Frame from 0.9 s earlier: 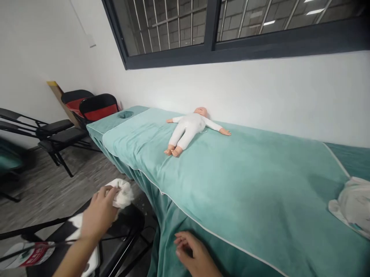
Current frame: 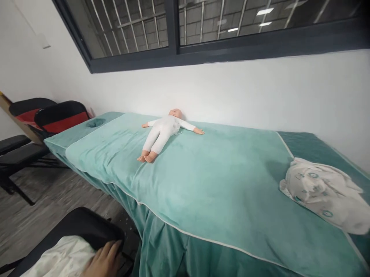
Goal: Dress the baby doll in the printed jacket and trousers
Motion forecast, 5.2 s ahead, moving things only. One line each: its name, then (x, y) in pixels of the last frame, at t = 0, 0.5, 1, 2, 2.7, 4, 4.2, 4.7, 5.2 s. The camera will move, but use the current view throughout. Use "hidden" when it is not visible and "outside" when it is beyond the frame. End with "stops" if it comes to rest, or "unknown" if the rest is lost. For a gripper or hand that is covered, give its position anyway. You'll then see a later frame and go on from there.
white printed baby jacket: (327, 196) (327, 196) (327, 196) (217, 151) (222, 154) (219, 159) (219, 163) (219, 158) (219, 157)
white printed baby trousers: (309, 182) (309, 182) (309, 182) hidden hidden hidden (235, 140) (271, 161) (312, 185)

